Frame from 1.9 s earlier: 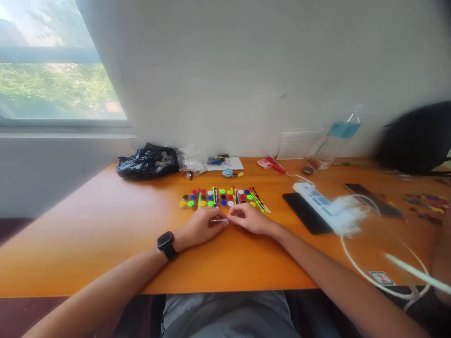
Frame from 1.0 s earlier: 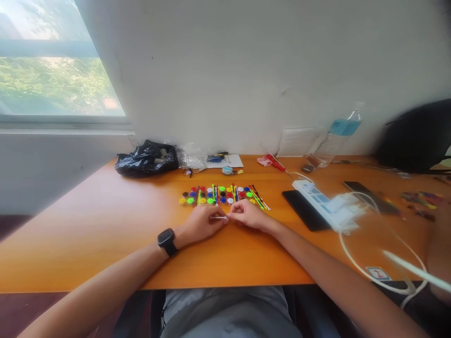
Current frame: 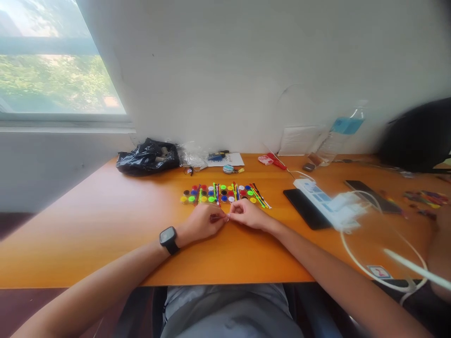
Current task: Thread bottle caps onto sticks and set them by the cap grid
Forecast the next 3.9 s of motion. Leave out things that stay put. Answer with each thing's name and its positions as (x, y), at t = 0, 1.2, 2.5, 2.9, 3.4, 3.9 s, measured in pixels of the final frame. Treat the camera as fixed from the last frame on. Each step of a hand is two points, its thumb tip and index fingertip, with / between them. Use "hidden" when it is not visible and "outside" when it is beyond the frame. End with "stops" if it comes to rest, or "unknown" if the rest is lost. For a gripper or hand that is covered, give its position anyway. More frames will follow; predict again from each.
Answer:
left hand: (226, 218)/(224, 224) (219, 201)/(219, 204) (192, 181)/(190, 181) (193, 186)/(194, 185) (194, 190)/(196, 189) (196, 191)/(195, 193)
right hand: (226, 217)/(232, 219) (230, 203)/(246, 219) (234, 198)/(250, 210) stops

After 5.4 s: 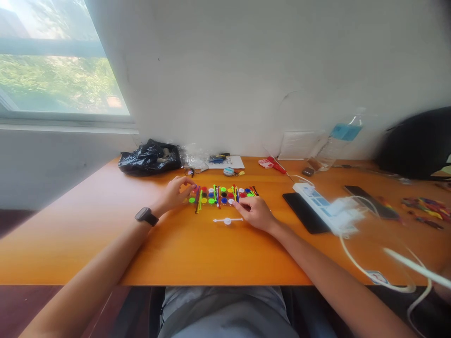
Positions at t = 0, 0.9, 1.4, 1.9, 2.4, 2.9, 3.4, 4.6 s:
left hand: (194, 186)/(193, 187) (212, 199)/(215, 196) (217, 204)/(218, 200) (217, 204)/(215, 196) (197, 193)/(194, 197) stops
right hand: (234, 202)/(249, 212) (230, 220)/(232, 219) (229, 208)/(229, 204) (228, 210)/(227, 210) (230, 208)/(232, 208) stops

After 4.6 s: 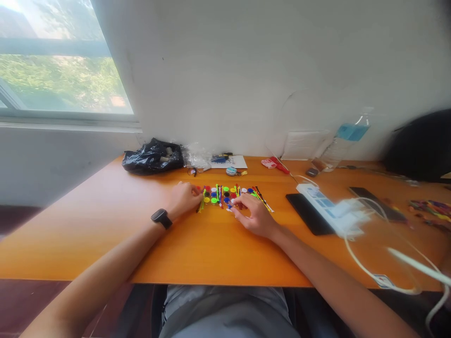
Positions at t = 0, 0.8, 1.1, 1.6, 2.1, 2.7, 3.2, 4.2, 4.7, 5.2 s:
white stick with white cap: (235, 213) (235, 213) (235, 213) (235, 213) (235, 213) (235, 213) (236, 213) (236, 214) (246, 216) (253, 218)
blue bottle cap: hidden hidden hidden hidden hidden (234, 208) (222, 221) (209, 215) stops
blue plastic stick: hidden hidden hidden hidden hidden (204, 180) (220, 191) (222, 194) (221, 195) (216, 196)
left hand: (202, 193)/(199, 198) (201, 195)/(195, 200) (200, 195)/(195, 201) (200, 194)/(196, 200) (200, 193)/(197, 196) (201, 183)/(200, 187) (215, 195)/(211, 194) (216, 197)/(215, 196) (215, 197)/(214, 195) (208, 195)/(214, 196)
right hand: (234, 208)/(234, 208) (234, 209)/(234, 208) (233, 209)/(233, 208) (234, 209)/(234, 209) (234, 210)/(234, 209) (237, 208)/(238, 209) (223, 221)/(221, 217) (232, 212)/(230, 209) (246, 216)/(247, 217) (219, 237)/(211, 227)

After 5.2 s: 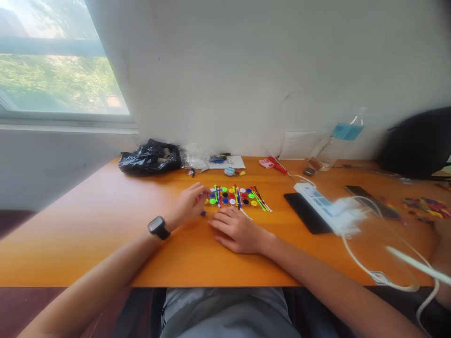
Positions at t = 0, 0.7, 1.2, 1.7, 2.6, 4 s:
blue bottle cap: (203, 213) (203, 213) (203, 213) (203, 213) (224, 220) (225, 220)
blue plastic stick: (214, 196) (220, 203) (225, 207) (229, 198) (230, 198) (223, 218)
left hand: (206, 195)/(212, 196) (208, 206)/(218, 205) (216, 208)/(219, 211) (209, 202)/(206, 200) (225, 215)/(224, 221) (225, 220)/(226, 221)
right hand: (218, 238)/(209, 228) (233, 216)/(239, 221) (231, 211)/(224, 206) (236, 202)/(228, 199) (240, 198)/(232, 198) (231, 219)/(228, 220)

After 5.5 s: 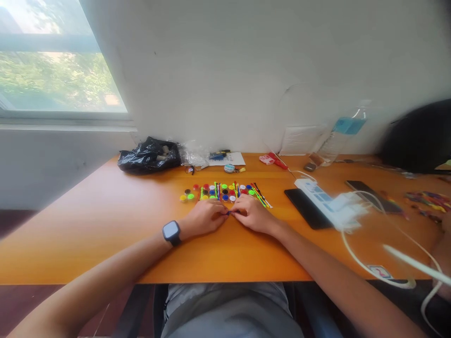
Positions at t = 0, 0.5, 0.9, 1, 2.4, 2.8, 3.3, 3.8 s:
white stick with white cap: (254, 218) (254, 218) (254, 218) (254, 218) (254, 218) (253, 217) (239, 216) (233, 209)
left hand: (226, 215)/(229, 218) (226, 215)/(225, 220) (227, 217)/(226, 220) (227, 217)/(226, 220) (215, 196)/(219, 197) (223, 208)/(225, 205) (223, 216)/(229, 213) (228, 216)/(224, 216)
right hand: (233, 212)/(231, 217) (234, 212)/(231, 217) (233, 213)/(232, 217) (233, 213)/(232, 217) (243, 199)/(258, 207) (249, 216)/(259, 216) (234, 213)/(242, 216) (232, 210)/(239, 212)

